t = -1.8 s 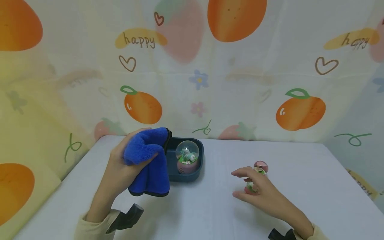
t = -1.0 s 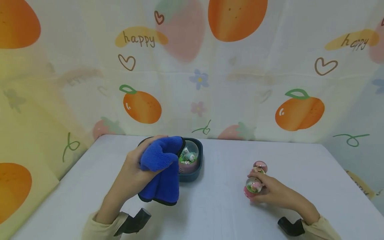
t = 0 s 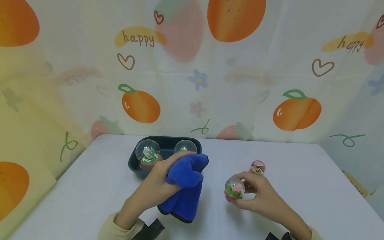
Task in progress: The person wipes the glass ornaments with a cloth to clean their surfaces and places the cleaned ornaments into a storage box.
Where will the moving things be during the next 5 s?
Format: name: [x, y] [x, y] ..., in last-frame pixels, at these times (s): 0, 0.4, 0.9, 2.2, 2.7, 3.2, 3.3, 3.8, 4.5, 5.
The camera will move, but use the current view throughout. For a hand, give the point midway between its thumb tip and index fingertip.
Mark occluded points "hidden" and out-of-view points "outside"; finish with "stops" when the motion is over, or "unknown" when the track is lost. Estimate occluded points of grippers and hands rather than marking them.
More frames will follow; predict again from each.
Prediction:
blue cleaning cloth: [185, 187] [197, 202] [206, 205] [205, 204] [205, 203] [205, 203] [205, 205] [199, 207] [207, 206] [206, 202]
small glass globe with pink base: [235, 190] [225, 196] [226, 194] [226, 192] [227, 188] [228, 190] [227, 194] [230, 196] [226, 194] [225, 188]
left hand: [189, 166] [204, 179] [216, 187] [212, 188] [208, 185] [210, 187] [212, 190] [207, 194] [213, 190] [211, 186]
right hand: [226, 191] [218, 194] [218, 192] [220, 192] [221, 191] [223, 193] [222, 195] [226, 196] [221, 196] [224, 188]

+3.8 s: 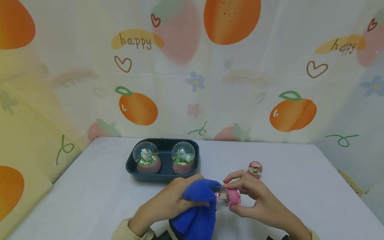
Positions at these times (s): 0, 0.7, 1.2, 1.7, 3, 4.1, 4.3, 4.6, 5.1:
blue cleaning cloth: [197, 209] [205, 207] [204, 203] [202, 204] [199, 206] [201, 206] stops
small glass globe with pink base: [227, 197] [223, 195] [222, 189] [221, 193] stops
left hand: [205, 195] [211, 191] [209, 188] [206, 185] [208, 192] stops
right hand: [224, 197] [219, 197] [221, 189] [219, 197] [218, 201] [219, 198] [218, 197] [219, 195] [221, 192]

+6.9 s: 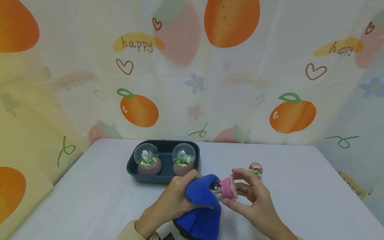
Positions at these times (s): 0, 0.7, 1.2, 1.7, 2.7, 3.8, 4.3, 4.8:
small glass globe with pink base: [224, 189] [229, 184] [224, 188] [223, 201] [226, 196] [225, 201] stops
left hand: [204, 192] [206, 188] [203, 181] [208, 191] [204, 184] [208, 192] [212, 194] [210, 192]
right hand: [225, 185] [225, 184] [221, 187] [216, 199] [221, 194] [218, 201] stops

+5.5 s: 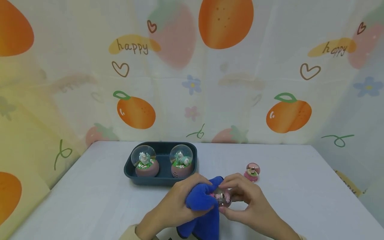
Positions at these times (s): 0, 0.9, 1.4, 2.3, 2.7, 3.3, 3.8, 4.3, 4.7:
blue cleaning cloth: [202, 208] [200, 208] [198, 210] [198, 211] [196, 210] [192, 203] [192, 205] [197, 211] [196, 214]
small glass globe with pink base: [220, 197] [219, 197] [220, 202] [220, 201] [218, 202] [221, 195] [226, 183] [217, 174] [200, 159]
left hand: [207, 195] [207, 196] [206, 194] [207, 196] [201, 191] [194, 180] [197, 185] [205, 199] [206, 203]
right hand: [216, 198] [215, 197] [215, 206] [217, 206] [216, 208] [221, 198] [224, 184] [215, 172] [198, 158]

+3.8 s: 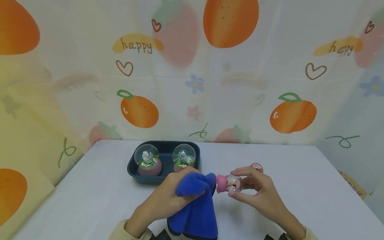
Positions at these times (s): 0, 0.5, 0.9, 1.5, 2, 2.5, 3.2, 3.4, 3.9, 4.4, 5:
blue cleaning cloth: [195, 205] [200, 210] [199, 213] [196, 219] [195, 220] [196, 221] [198, 222] stops
small glass globe with pink base: [229, 183] [220, 174] [204, 158] [181, 141] [168, 146] [167, 151] [167, 156] [167, 156] [167, 157] stops
left hand: [200, 184] [209, 198] [209, 203] [210, 212] [209, 215] [209, 216] [210, 219] stops
right hand: [228, 184] [218, 172] [202, 158] [176, 141] [161, 146] [160, 149] [160, 152] [159, 151] [158, 151] [158, 152] [165, 146]

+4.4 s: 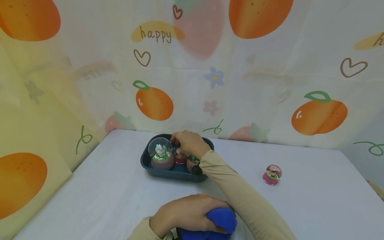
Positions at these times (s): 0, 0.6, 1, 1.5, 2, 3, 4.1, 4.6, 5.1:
blue cleaning cloth: [212, 225] [213, 225] [212, 225] [212, 225] [213, 226] [212, 225] [212, 225] [211, 220] [214, 195]
small glass globe with pink base: [272, 175] [272, 175] [272, 175] [272, 175] [272, 175] [272, 175] [273, 174] [266, 169] [258, 170]
left hand: [226, 223] [226, 223] [226, 223] [227, 223] [227, 225] [226, 223] [227, 225] [223, 213] [214, 174]
right hand: [171, 147] [179, 142] [187, 143] [202, 151] [224, 164] [256, 169] [263, 172] [257, 168] [248, 170]

